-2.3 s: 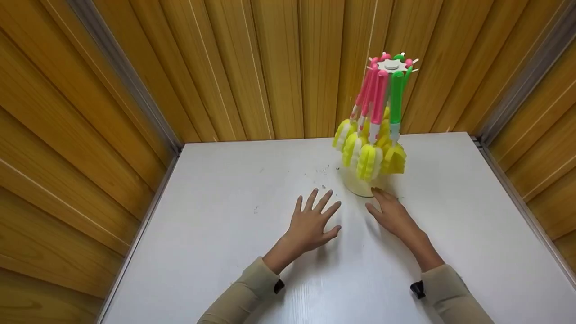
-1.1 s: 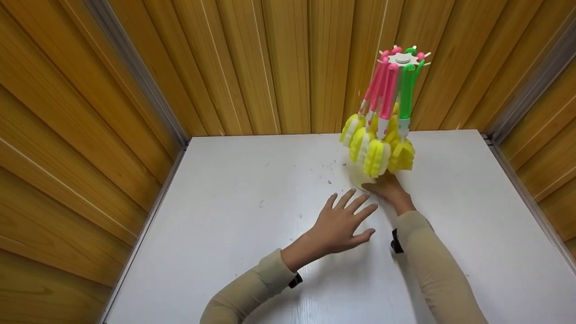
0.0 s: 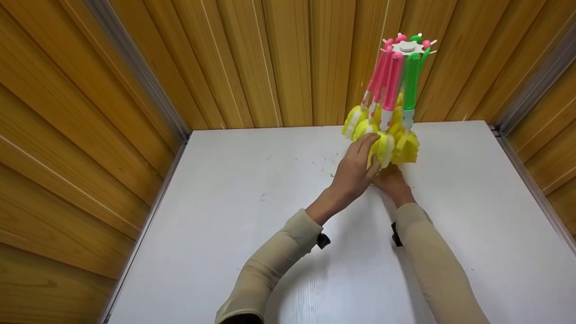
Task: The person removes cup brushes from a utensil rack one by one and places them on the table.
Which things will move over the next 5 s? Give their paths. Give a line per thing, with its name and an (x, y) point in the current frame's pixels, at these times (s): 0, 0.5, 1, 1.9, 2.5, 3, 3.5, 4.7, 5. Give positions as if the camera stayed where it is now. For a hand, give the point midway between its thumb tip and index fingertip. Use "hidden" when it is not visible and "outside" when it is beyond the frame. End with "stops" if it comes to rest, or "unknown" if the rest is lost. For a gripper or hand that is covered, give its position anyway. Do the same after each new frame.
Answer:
pink-handled sponge cup brush: (387, 115) (387, 115) (387, 116) (377, 117) (374, 118) (372, 121) (373, 122) (339, 129) (323, 129)
left hand: (384, 150) (390, 130) (394, 117) (383, 123) (379, 126) (379, 129) (382, 130) (348, 137) (333, 137)

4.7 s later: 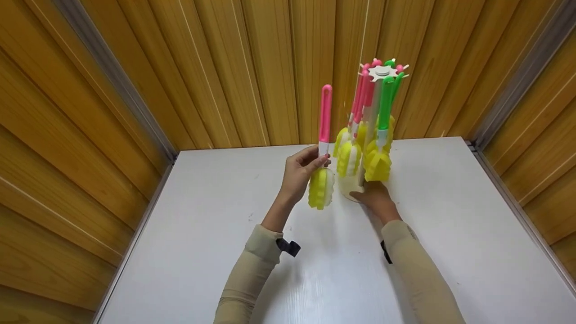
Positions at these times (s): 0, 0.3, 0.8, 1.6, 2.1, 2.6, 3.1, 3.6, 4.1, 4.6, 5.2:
pink-handled sponge cup brush: (323, 148) (308, 148) (295, 150) (277, 171) (275, 182) (279, 188) stops
left hand: (331, 155) (317, 155) (304, 156) (284, 174) (280, 184) (282, 187) (284, 188) (284, 188) (286, 187) (285, 188) (292, 172)

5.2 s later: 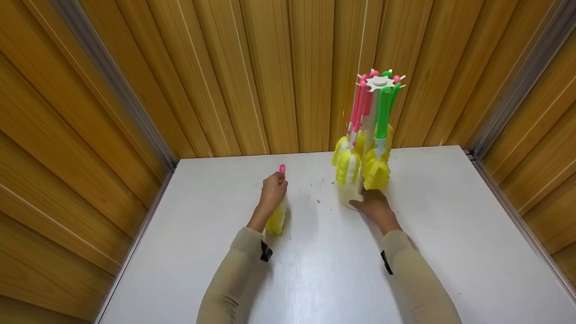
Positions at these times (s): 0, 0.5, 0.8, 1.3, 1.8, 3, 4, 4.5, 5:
left hand: (291, 181) (337, 168) (364, 163) (385, 147) (386, 149) (382, 150) (378, 149) (380, 151) (377, 154)

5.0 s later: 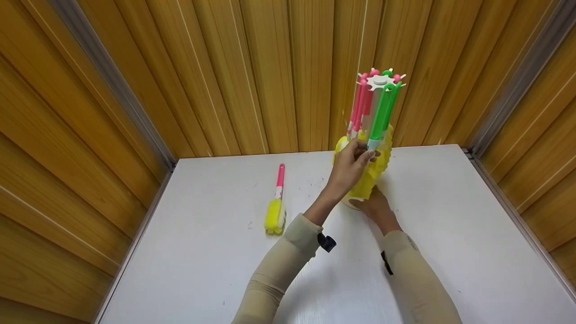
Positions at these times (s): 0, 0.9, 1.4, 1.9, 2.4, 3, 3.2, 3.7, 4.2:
green-handled sponge cup brush: (373, 144) (352, 156) (327, 174) (309, 186) (300, 194) (296, 190) (295, 190) (294, 193) (286, 193)
left hand: (378, 153) (357, 167) (334, 182) (316, 192) (305, 199) (298, 194) (299, 193) (297, 195) (288, 194)

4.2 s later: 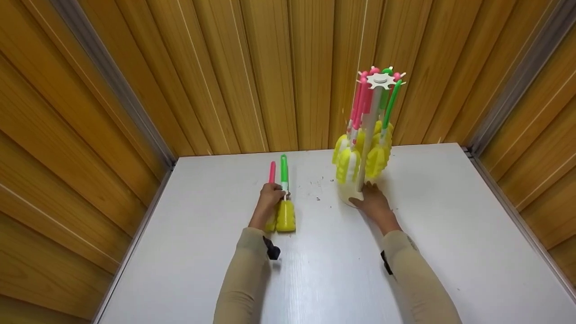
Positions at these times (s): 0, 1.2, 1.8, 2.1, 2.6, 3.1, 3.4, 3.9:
left hand: (288, 193) (289, 196) (289, 196) (292, 195) (301, 185) (322, 171) (336, 163) (353, 144)

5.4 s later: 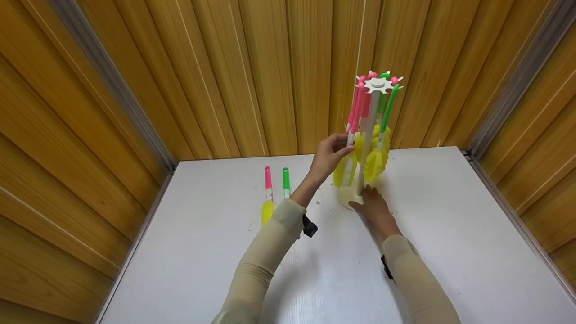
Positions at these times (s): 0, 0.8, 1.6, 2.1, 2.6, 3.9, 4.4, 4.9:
pink-handled sponge cup brush: (351, 138) (339, 138) (337, 141) (341, 142) (345, 142) (341, 142) (334, 144) (325, 149)
left hand: (359, 145) (345, 147) (341, 151) (346, 152) (350, 152) (344, 149) (338, 153) (330, 158)

